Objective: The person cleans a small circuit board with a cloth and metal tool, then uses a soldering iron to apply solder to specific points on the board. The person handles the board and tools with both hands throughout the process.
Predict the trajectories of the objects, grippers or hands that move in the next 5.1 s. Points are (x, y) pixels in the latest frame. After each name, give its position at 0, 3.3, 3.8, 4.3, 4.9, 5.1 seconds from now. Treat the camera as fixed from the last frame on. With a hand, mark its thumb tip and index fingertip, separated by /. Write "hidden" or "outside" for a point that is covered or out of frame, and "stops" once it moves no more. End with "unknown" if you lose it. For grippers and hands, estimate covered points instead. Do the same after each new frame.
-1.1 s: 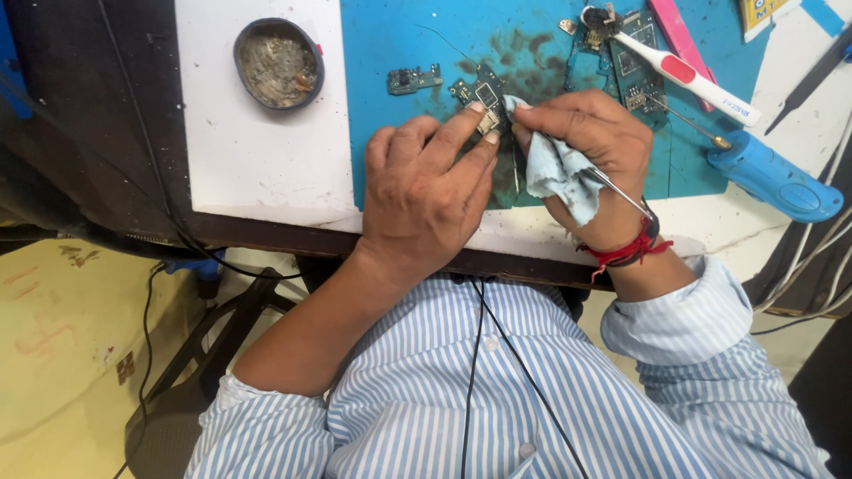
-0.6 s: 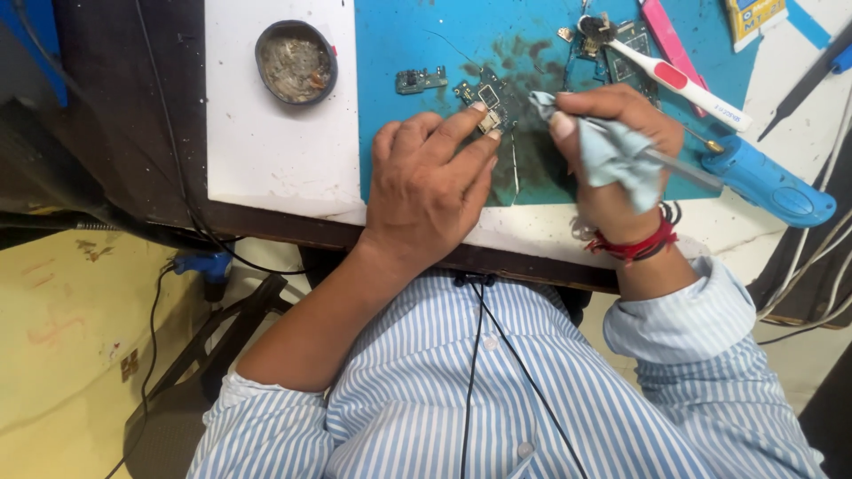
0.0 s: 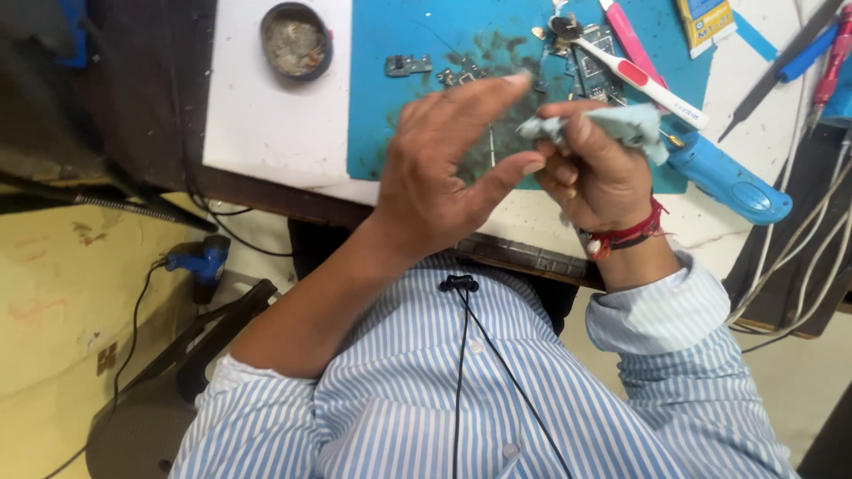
light blue cleaning cloth: (612, 128) outside (620, 79) (564, 131) (529, 122) (528, 124)
thin metal tool: (662, 136) outside (719, 89) (641, 134) (595, 139) (592, 149)
L-shaped phone circuit board: (463, 76) (463, 76) (463, 76) (472, 91) (479, 105) (480, 106)
right hand: (592, 123)/(562, 120) outside outside (586, 120)/(581, 124) (540, 122)/(546, 115) (534, 126)/(541, 119)

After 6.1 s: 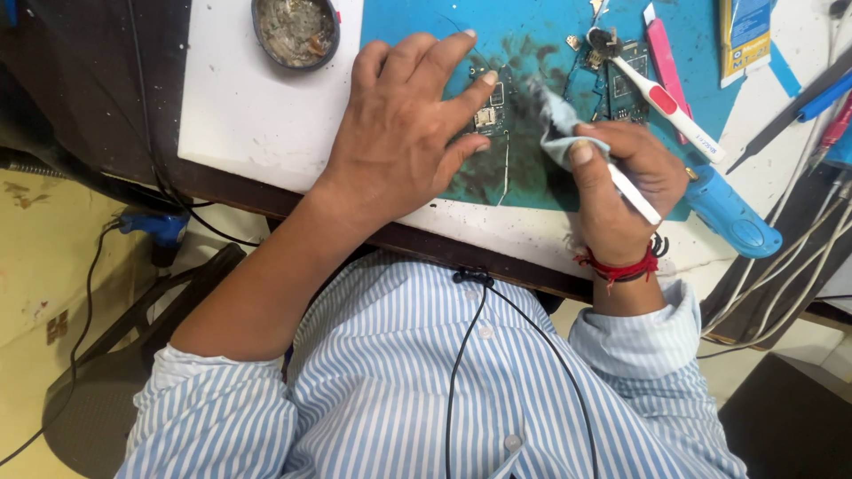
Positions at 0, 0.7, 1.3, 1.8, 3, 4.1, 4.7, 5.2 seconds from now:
light blue cleaning cloth: (562, 128) (559, 176) (505, 235) (527, 239) (579, 108) stops
thin metal tool: (626, 189) (624, 197) (523, 285) hidden (639, 100) (644, 93) stops
L-shaped phone circuit board: (489, 106) (485, 102) (485, 102) (485, 102) (474, 104) stops
left hand: (483, 144)/(480, 83) (536, 162)/(560, 131) (520, 222)/(511, 231) (518, 292)/(497, 280) (465, 148)/(470, 119) stops
right hand: (579, 146)/(583, 135) (598, 197)/(596, 170) (591, 222)/(604, 204) (534, 282)/(513, 246) (509, 106)/(514, 109) (509, 106)/(512, 108) (509, 106)/(514, 107) (509, 105)/(514, 98)

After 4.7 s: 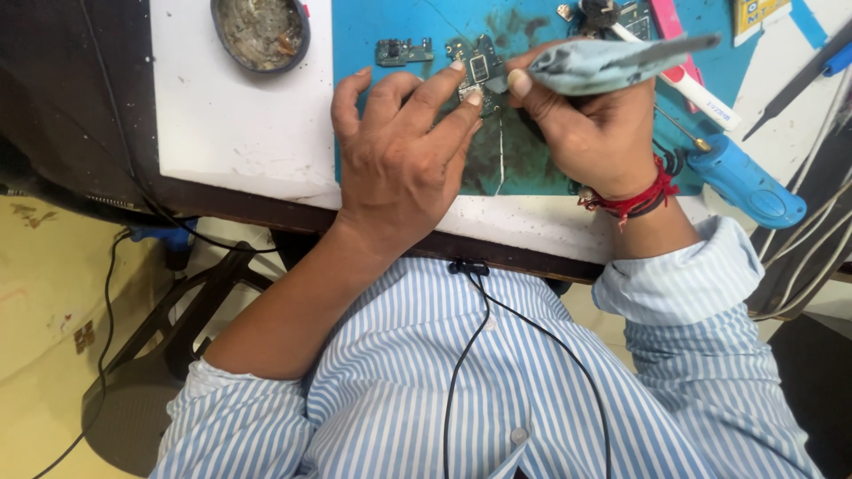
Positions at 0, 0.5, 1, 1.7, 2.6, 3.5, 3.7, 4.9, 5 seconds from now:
light blue cleaning cloth: (594, 67) (596, 61) (590, 80) (572, 126) (560, 148) (562, 152) (561, 149) (581, 91) (580, 90)
thin metal tool: (668, 49) (668, 46) (664, 77) (640, 143) (615, 186) (616, 189) (619, 184) (646, 92) (648, 91)
right hand: (515, 75)/(521, 75) (515, 74)/(520, 65) (515, 92)/(519, 81) (523, 120)/(504, 94) (522, 135)/(501, 102) (516, 134)/(503, 103) (524, 144)/(499, 104) (507, 90)/(510, 75) (508, 92)/(510, 79)

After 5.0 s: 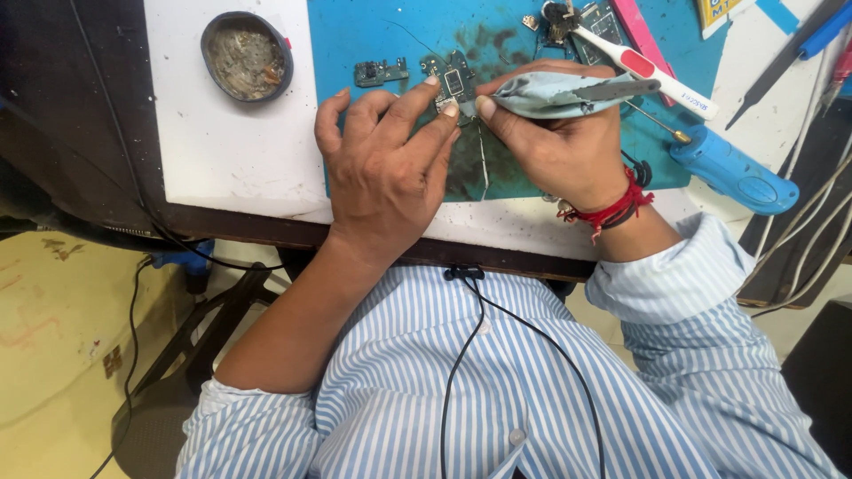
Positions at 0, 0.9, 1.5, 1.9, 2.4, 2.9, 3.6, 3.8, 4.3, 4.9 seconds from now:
light blue cleaning cloth: (551, 94) (557, 97) (560, 90) (562, 88) (565, 92) (563, 97) (564, 93) (564, 91) (567, 86) (570, 81)
thin metal tool: (615, 90) (620, 90) (623, 79) (623, 78) (627, 83) (625, 89) (627, 83) (628, 80) (631, 80) (634, 76)
right hand: (484, 103)/(485, 90) (487, 104)/(489, 95) (490, 101)/(495, 92) (490, 100)/(495, 91) (495, 101)/(497, 92) (496, 102)/(498, 93) (497, 100)/(501, 89) (495, 100)/(498, 89) (492, 94)/(495, 80) (494, 84)/(498, 69)

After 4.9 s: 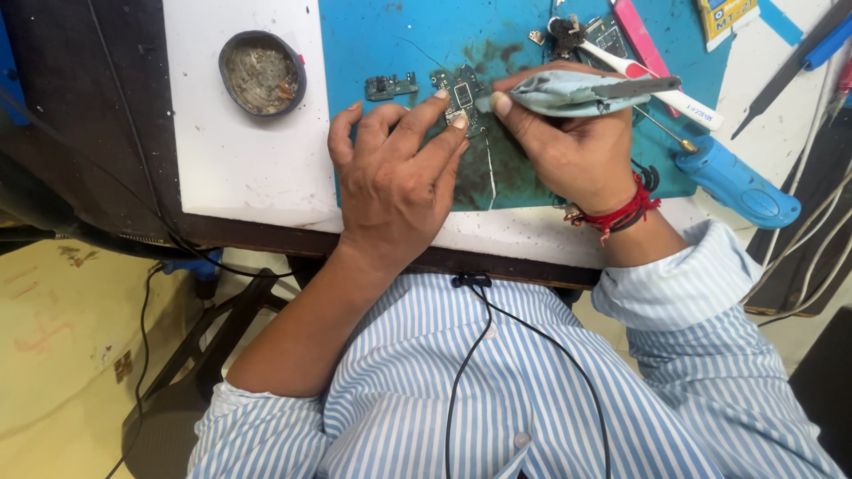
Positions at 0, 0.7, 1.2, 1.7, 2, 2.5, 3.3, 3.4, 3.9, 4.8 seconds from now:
light blue cleaning cloth: (572, 93) (572, 92) (578, 86) (588, 82) (583, 76) (587, 72) (581, 82) (587, 73) (584, 80) (571, 93)
thin metal tool: (635, 88) (636, 84) (642, 68) (660, 58) (650, 50) (655, 51) (647, 67) (653, 58) (650, 65) (636, 80)
left hand: (460, 147)/(459, 122) (461, 149)/(460, 124) (462, 150)/(461, 125) (445, 144)/(449, 133) (432, 140)/(441, 139) (431, 140)/(441, 138) (433, 139)/(441, 140) stops
right hand: (498, 97)/(502, 83) (499, 100)/(503, 88) (503, 101)/(509, 90) (515, 105)/(526, 88) (509, 101)/(520, 87) (509, 100)/(521, 86) (506, 105)/(518, 89) (506, 106)/(517, 90) (503, 111)/(514, 96) (496, 120)/(504, 104)

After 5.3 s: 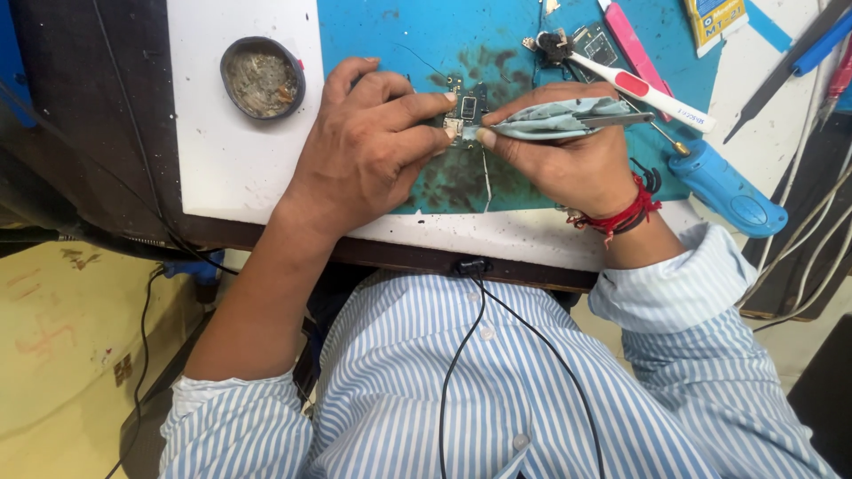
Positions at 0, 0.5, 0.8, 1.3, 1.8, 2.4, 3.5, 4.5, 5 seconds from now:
light blue cleaning cloth: (556, 120) (562, 114) (556, 119) (558, 118) (556, 117) (551, 117) (566, 114) (545, 132) (544, 106)
thin metal tool: (612, 120) (620, 110) (612, 113) (617, 108) (615, 107) (611, 107) (626, 111) (622, 91) (625, 87)
left hand: (437, 149)/(441, 142) (437, 148)/(441, 142) (436, 149)/(437, 144) (439, 148)/(440, 141) (436, 150)/(438, 143) (434, 149)/(438, 141) (438, 149)/(437, 145) (478, 208)/(460, 191) (445, 154)/(490, 181)
right hand: (485, 138)/(493, 121) (489, 140)/(497, 123) (488, 140)/(498, 127) (490, 140)/(499, 124) (487, 141)/(494, 124) (484, 134)/(494, 116) (499, 123)/(506, 111) (601, 85)/(524, 127) (702, 52)/(585, 80)

